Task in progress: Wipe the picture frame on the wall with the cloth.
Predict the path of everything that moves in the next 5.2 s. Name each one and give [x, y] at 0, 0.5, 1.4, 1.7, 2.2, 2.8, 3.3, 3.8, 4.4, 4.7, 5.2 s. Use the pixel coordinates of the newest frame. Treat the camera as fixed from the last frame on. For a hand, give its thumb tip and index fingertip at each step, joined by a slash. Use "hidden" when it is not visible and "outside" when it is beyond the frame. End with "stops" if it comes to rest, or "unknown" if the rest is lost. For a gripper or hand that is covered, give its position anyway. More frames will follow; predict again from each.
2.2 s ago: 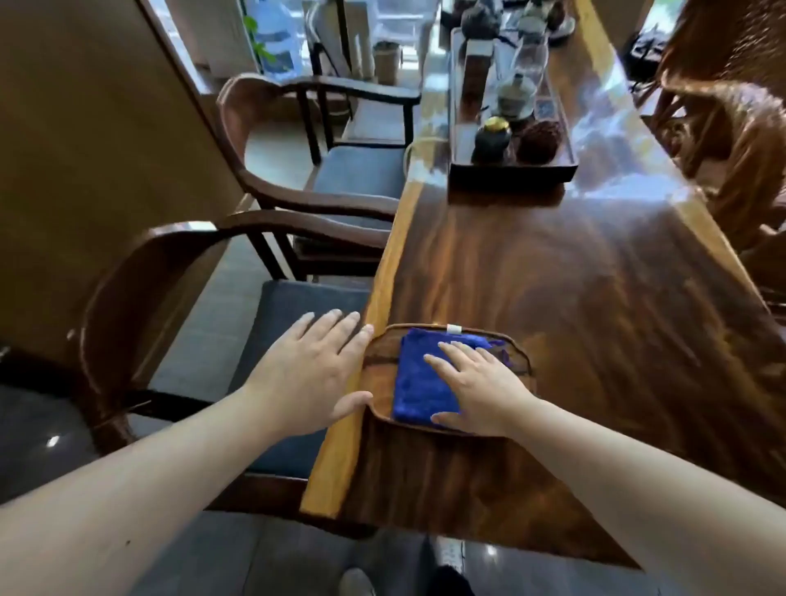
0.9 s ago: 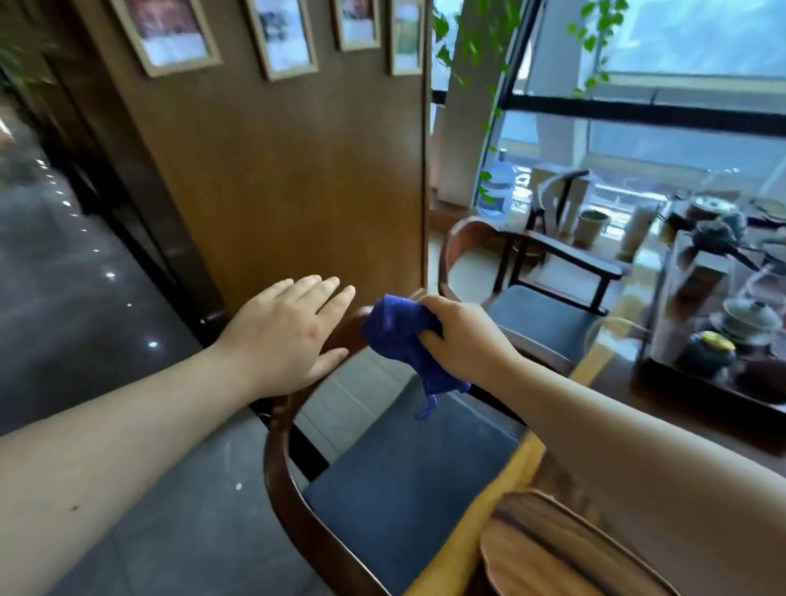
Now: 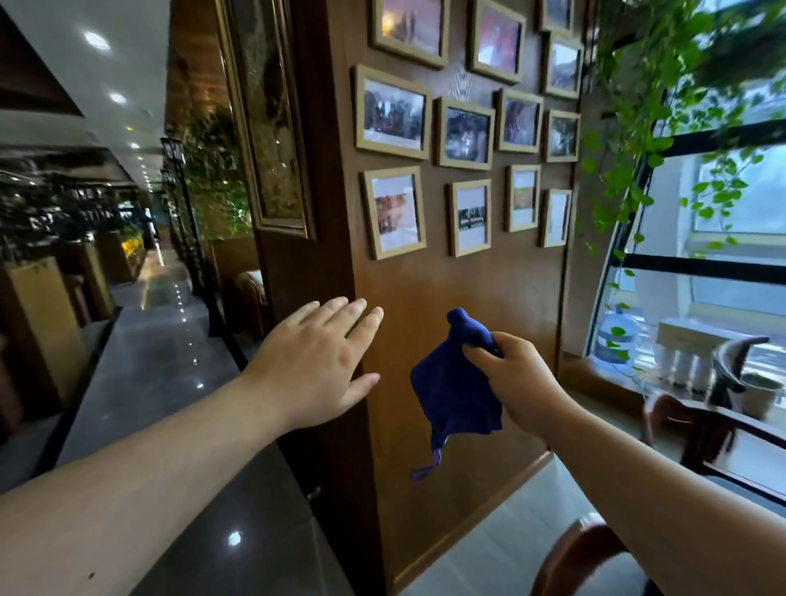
blue cloth: [456, 383] [413, 281] [404, 204] [394, 190] [398, 209] [400, 232] [403, 201] [414, 185] [398, 108] [386, 109] [415, 108]
left hand: [379, 373]/[368, 315] [358, 283]/[352, 250] [366, 227]/[363, 203] [373, 217]/[365, 183] [378, 225]/[366, 180] [380, 225]/[367, 179] [380, 225]/[366, 179] [381, 214]/[366, 180] [368, 151]/[353, 119] stops
right hand: [466, 343]/[462, 351] [425, 256]/[421, 255] [394, 207]/[399, 194] [383, 202]/[383, 178] [395, 228]/[386, 208] [399, 251]/[388, 233] [398, 219]/[392, 198] [411, 202]/[407, 180] [397, 130]/[389, 99] [380, 127]/[373, 99] [412, 121]/[406, 99]

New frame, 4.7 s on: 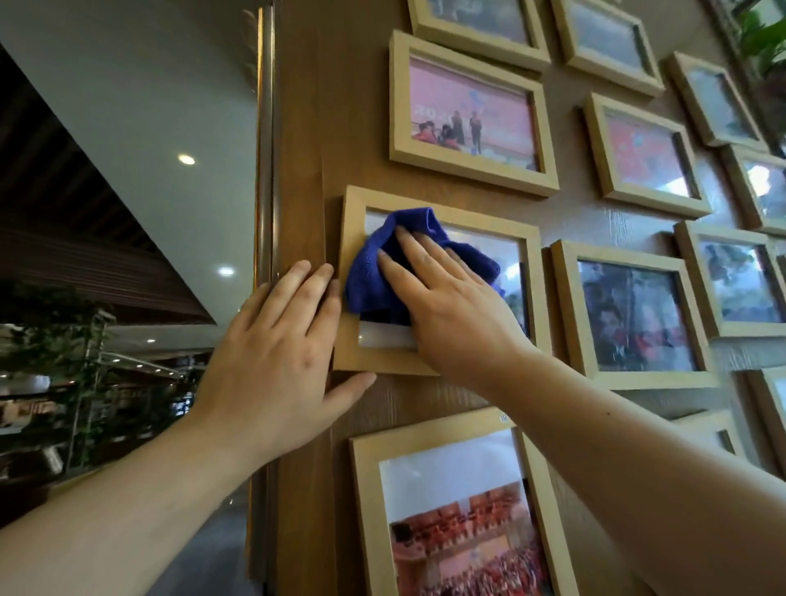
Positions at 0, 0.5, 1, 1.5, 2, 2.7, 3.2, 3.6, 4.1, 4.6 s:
blue cloth: [411, 264] [495, 258] [468, 281] [437, 310] [511, 303] [761, 504] [719, 475] [699, 497] [720, 537] [738, 501]
left hand: [371, 369]/[329, 293] [378, 376]/[341, 297] [379, 376]/[344, 295] [380, 374]/[344, 297] [379, 381]/[346, 299] [618, 538]/[581, 425] [694, 533]/[663, 425] [671, 539]/[636, 434] [677, 547]/[634, 431] [675, 548]/[635, 433]
right hand: [402, 308]/[376, 243] [492, 289]/[471, 243] [470, 324]/[440, 276] [428, 355]/[393, 308] [524, 350]/[493, 296] [773, 481]/[746, 445] [725, 494]/[724, 429] [700, 537]/[676, 473] [725, 589]/[714, 511] [747, 539]/[730, 475]

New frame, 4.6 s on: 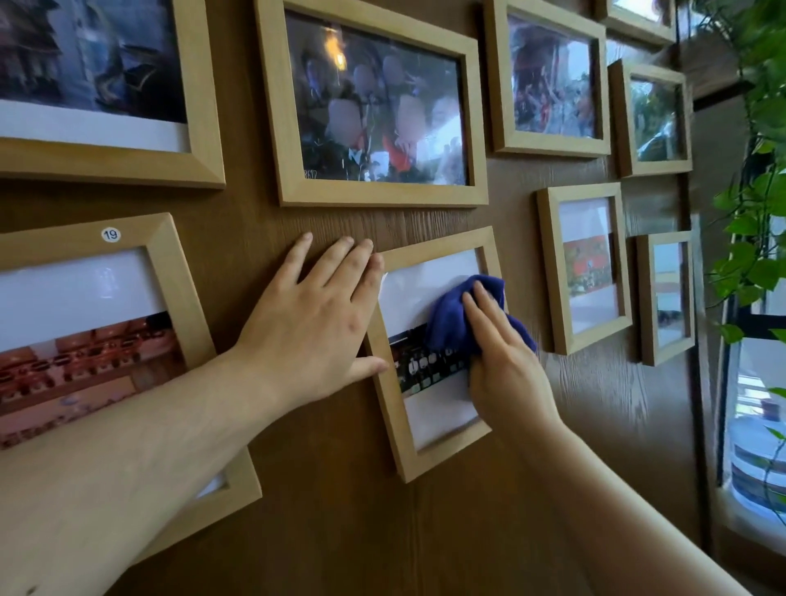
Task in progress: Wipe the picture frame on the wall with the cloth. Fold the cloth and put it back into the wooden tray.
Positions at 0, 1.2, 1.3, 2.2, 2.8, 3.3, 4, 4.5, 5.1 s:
blue cloth: [472, 317] [460, 389] [465, 394] outside hidden hidden hidden hidden hidden
left hand: [382, 365]/[365, 256] [388, 364]/[370, 257] [387, 365]/[371, 261] outside/[409, 481] unknown
right hand: [474, 349]/[469, 293] [464, 390]/[462, 334] [469, 384]/[463, 336] unknown

